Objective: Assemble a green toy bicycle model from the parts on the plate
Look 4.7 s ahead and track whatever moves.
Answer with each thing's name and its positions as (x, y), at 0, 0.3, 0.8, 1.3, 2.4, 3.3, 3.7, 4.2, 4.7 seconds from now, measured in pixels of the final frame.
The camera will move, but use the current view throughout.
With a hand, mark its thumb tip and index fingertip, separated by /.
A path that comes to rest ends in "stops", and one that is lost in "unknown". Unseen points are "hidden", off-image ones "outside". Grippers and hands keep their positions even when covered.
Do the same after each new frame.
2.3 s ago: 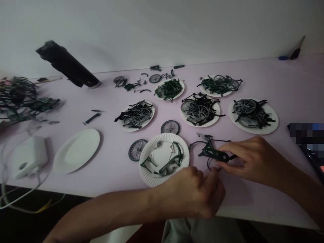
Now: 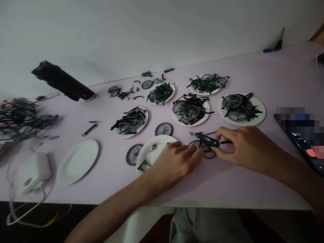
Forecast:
small black screwdriver: (226, 142) (230, 144) (228, 145) (227, 146) (226, 147) (226, 147) (226, 147) (227, 146) (231, 137)
left hand: (194, 154)/(193, 160) (197, 152)/(190, 157) (194, 146)/(185, 152) (196, 146)/(186, 153) (195, 147)/(186, 153) (196, 147)/(186, 154) (196, 147)/(185, 154) (192, 142)/(182, 149) (143, 113)/(141, 118)
right hand: (216, 145)/(219, 142) (223, 146)/(215, 141) (221, 148)/(213, 142) (219, 150)/(212, 144) (220, 151)/(213, 146) (219, 152)/(213, 145) (218, 152)/(212, 145) (217, 153)/(212, 144) (223, 138)/(221, 140)

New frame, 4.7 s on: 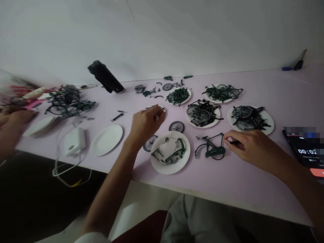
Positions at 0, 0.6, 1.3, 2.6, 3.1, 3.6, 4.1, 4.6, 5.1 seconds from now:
small black screwdriver: (234, 142) (233, 141) (234, 137) (232, 143) (230, 144) (235, 136) stops
left hand: (163, 110)/(160, 114) (178, 143)/(179, 143) (176, 147)/(177, 146) (177, 147)/(181, 151) (180, 150)/(182, 155) (202, 130)/(207, 130) (214, 133)/(216, 134) (212, 137)/(216, 135) (211, 137)/(214, 140)
right hand: (227, 141)/(226, 143) (227, 138)/(225, 140) (227, 137)/(225, 137) (225, 141)/(221, 141) (223, 142)/(219, 142) (221, 133)/(217, 131) (217, 134)/(215, 130) (215, 136)/(216, 128) (215, 137)/(217, 132)

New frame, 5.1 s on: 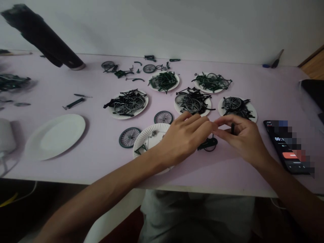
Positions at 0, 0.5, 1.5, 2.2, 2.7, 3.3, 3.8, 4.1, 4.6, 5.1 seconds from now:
small black screwdriver: (233, 128) (232, 129) (231, 131) (230, 130) (231, 130) (230, 130) (232, 130) (232, 130) (231, 131) (227, 141)
left hand: (209, 129)/(213, 132) (213, 136)/(215, 141) (214, 139)/(215, 145) (213, 138)/(217, 141) (214, 138)/(217, 141) (212, 138)/(216, 140) (212, 137)/(214, 138) (211, 134)/(212, 136) (212, 136)/(213, 136) (201, 149)/(200, 149)
right hand: (211, 129)/(213, 124) (214, 134)/(215, 129) (214, 139)/(218, 136) (214, 136)/(220, 135) (213, 135)/(219, 133) (214, 137)/(217, 134) (213, 132)/(217, 130) (212, 132)/(218, 129) (213, 132)/(218, 125) (217, 142)/(216, 136)

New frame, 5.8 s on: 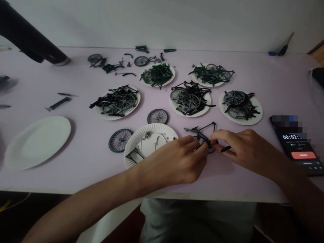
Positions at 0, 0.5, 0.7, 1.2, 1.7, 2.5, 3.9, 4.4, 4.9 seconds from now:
small black screwdriver: (226, 148) (221, 153) (223, 156) (225, 156) (225, 148) (225, 135) stops
left hand: (201, 154)/(200, 154) (200, 152)/(200, 153) (199, 151)/(198, 154) (198, 150)/(204, 149) (206, 149)/(199, 141) stops
right hand: (220, 146)/(210, 141) (223, 145)/(205, 144) (227, 145)/(207, 143) (225, 143)/(205, 139) (225, 126)/(225, 131) (217, 139)/(217, 137) (216, 139)/(216, 138) (215, 137)/(216, 136) (216, 137)/(216, 136)

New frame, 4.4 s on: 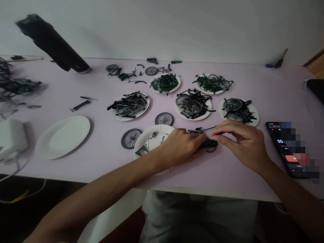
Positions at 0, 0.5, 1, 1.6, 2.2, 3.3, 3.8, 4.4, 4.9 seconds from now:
small black screwdriver: (220, 134) (220, 133) (220, 134) (219, 135) hidden hidden hidden hidden (215, 142)
right hand: (213, 137)/(214, 136) (214, 136)/(214, 136) (212, 138)/(213, 137) (212, 139)/(213, 138) (215, 142)/(207, 135) (215, 144)/(204, 130) (212, 140)/(206, 133) (211, 144)/(205, 135) (209, 144)/(208, 143)

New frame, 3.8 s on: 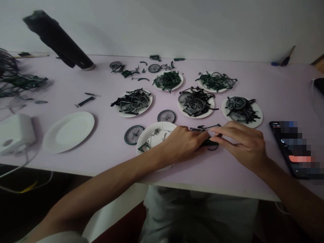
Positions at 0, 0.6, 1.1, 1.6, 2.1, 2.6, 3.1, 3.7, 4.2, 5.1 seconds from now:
green toy bicycle frame: (208, 138) (208, 137) (208, 137) (208, 136) (208, 136) (209, 136) (212, 135) (211, 129) (209, 131) (207, 130)
small black screwdriver: hidden hidden (217, 140) (218, 139) (219, 140) (218, 139) (253, 116) (231, 131) (230, 133) (226, 132)
left hand: (205, 146)/(204, 137) (207, 145)/(203, 139) (206, 144)/(202, 140) (205, 144)/(201, 140) (206, 144)/(201, 141) (206, 143)/(202, 140) (207, 137)/(202, 135) (204, 131)/(200, 130) (206, 131)/(201, 130) (208, 134)/(204, 127)
right hand: (215, 138)/(208, 131) (214, 142)/(208, 133) (211, 142)/(210, 141) (216, 141)/(206, 136) (213, 142)/(211, 141) (210, 142)/(215, 141) (247, 118)/(243, 116) (221, 135)/(216, 128) (221, 136)/(214, 128) (222, 133)/(212, 126)

